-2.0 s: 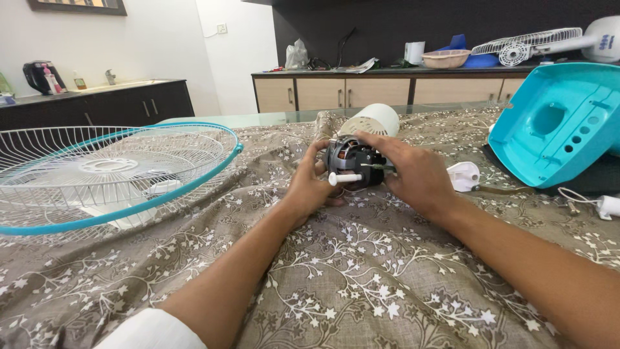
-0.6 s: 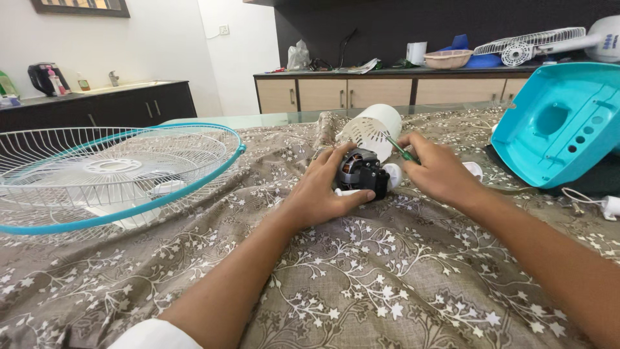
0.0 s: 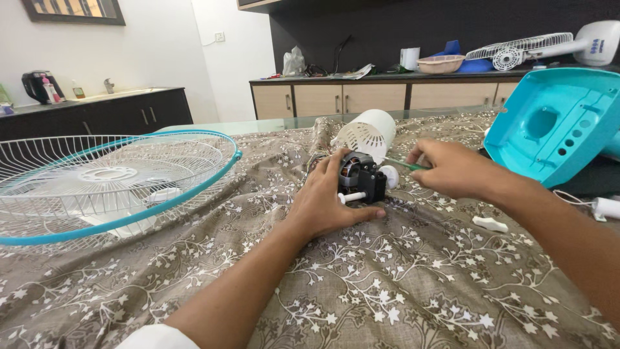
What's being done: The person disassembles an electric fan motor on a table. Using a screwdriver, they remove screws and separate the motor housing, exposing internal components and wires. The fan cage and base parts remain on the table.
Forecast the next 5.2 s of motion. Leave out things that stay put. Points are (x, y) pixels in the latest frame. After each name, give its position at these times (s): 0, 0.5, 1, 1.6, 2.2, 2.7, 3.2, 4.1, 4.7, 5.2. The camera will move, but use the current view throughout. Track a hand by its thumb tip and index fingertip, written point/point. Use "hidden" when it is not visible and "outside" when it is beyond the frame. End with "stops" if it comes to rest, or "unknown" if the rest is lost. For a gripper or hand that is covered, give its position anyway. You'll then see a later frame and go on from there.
green screwdriver: (409, 166) (405, 174) (404, 175) (403, 178) (403, 179) (408, 183) (399, 177) (386, 168) (391, 170) (380, 170)
left hand: (383, 218)/(339, 146) (376, 207)/(339, 147) (374, 206)/(339, 149) (379, 204)/(340, 153) (381, 204)/(339, 152) (381, 202)/(341, 149) (378, 203)/(339, 150) (374, 201)/(333, 150) stops
right hand: (412, 176)/(413, 163) (407, 182)/(409, 171) (403, 183)/(406, 173) (401, 184)/(405, 174) (403, 189)/(407, 183) (409, 173)/(402, 184) (410, 173)/(393, 183) (393, 173)/(390, 187) (390, 178)/(406, 183) (383, 174)/(392, 183)

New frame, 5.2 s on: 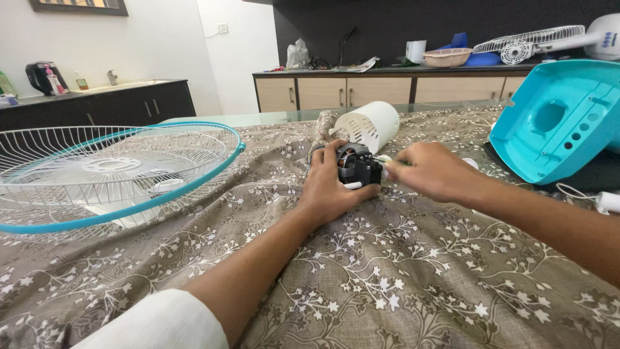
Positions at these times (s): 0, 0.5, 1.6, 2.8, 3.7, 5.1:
right hand: (388, 166)/(396, 175) (392, 159)/(389, 177) (386, 162)/(390, 173) (389, 165)/(392, 178) (382, 170)/(388, 166) (381, 169)/(390, 169)

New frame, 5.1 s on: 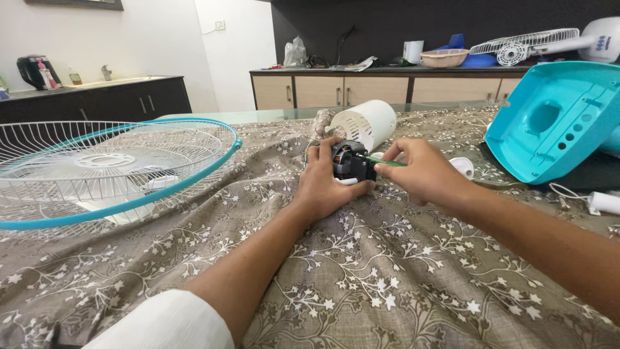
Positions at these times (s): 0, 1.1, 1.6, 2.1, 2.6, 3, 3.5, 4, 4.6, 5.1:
green screwdriver: (387, 162) (376, 160) (373, 159) (406, 157) (413, 161) (411, 162) (399, 173) (391, 177) (394, 176) (397, 176)
left hand: (370, 189)/(334, 139) (368, 189)/(333, 141) (373, 190)/(336, 140) (374, 194)/(334, 130) (348, 184)/(341, 158) (337, 183)/(349, 164) (327, 177)/(348, 166) (341, 184)/(352, 167) (344, 186)/(353, 165) (350, 187)/(350, 154)
right hand: (377, 166)/(387, 167) (374, 163)/(380, 168) (395, 169)/(398, 160) (394, 161)/(401, 153) (398, 159)/(405, 182) (396, 157)/(406, 187) (379, 182)/(389, 175) (382, 182)/(393, 180) (386, 180)/(387, 171) (382, 181)/(390, 177)

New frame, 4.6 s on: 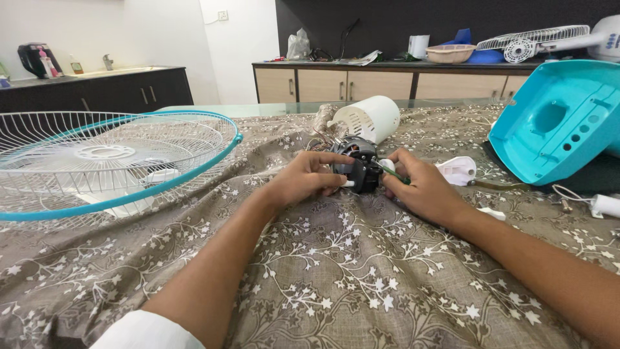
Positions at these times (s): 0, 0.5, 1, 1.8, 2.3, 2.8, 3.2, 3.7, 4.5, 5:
green screwdriver: (394, 174) (397, 174) (399, 170) (414, 153) (412, 154) (423, 148) (411, 159) (408, 173) (396, 157) (405, 147)
left hand: (344, 184)/(353, 162) (350, 185)/(350, 151) (346, 157)/(338, 164) (254, 175)/(261, 172) (250, 174)/(255, 177) (311, 134)/(321, 136) (357, 146)/(367, 141) (375, 156)/(372, 136) (341, 188)/(327, 151) (343, 170)/(323, 144)
right hand: (386, 178)/(387, 169) (382, 179)/(390, 175) (382, 172)/(394, 169) (397, 153)/(402, 158) (395, 154)/(395, 159) (400, 150)/(402, 150) (383, 174)/(388, 164) (377, 174)/(385, 160) (382, 158)/(383, 151) (381, 149)/(382, 149)

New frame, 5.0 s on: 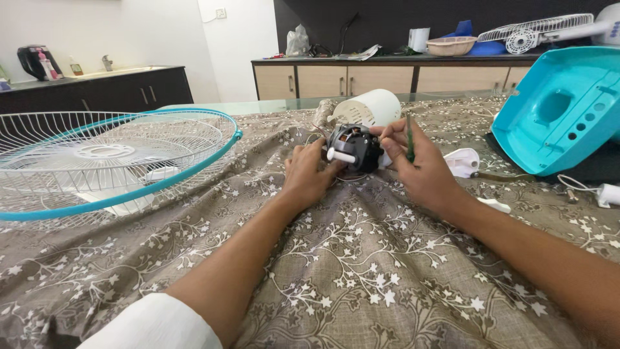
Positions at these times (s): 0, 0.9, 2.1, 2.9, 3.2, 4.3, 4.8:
black and grey fan motor: (354, 149) (345, 129) (342, 130) stops
green screwdriver: (409, 139) (422, 132) (390, 141) (384, 146) (384, 149) (379, 150) (375, 157)
left hand: (345, 163)/(324, 137) (322, 113)/(321, 105) (359, 150)/(322, 104) (355, 152)/(322, 106) stops
right hand: (384, 141)/(385, 141) (401, 112)/(394, 109) (362, 148)/(367, 135) (357, 150)/(363, 137) (358, 150)/(362, 137) (359, 151)/(364, 139) (365, 159)/(359, 137)

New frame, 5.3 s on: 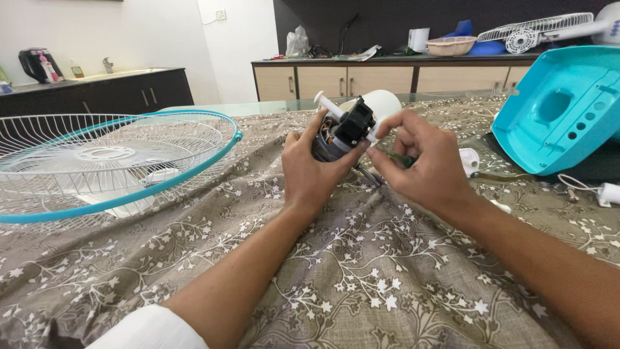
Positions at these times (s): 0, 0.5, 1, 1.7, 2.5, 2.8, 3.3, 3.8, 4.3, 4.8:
green screwdriver: (401, 159) (403, 136) (397, 137) (394, 132) (386, 127) (382, 123) (389, 126) (390, 128) (385, 119) (388, 120)
right hand: (374, 155)/(382, 139) (407, 150)/(396, 133) (399, 150)/(387, 134) (394, 138)/(383, 130) (382, 148)/(384, 117) (380, 137)/(388, 126) (388, 143)/(390, 123) (390, 143)/(383, 130) (391, 133)/(378, 117) (374, 138)/(388, 127)

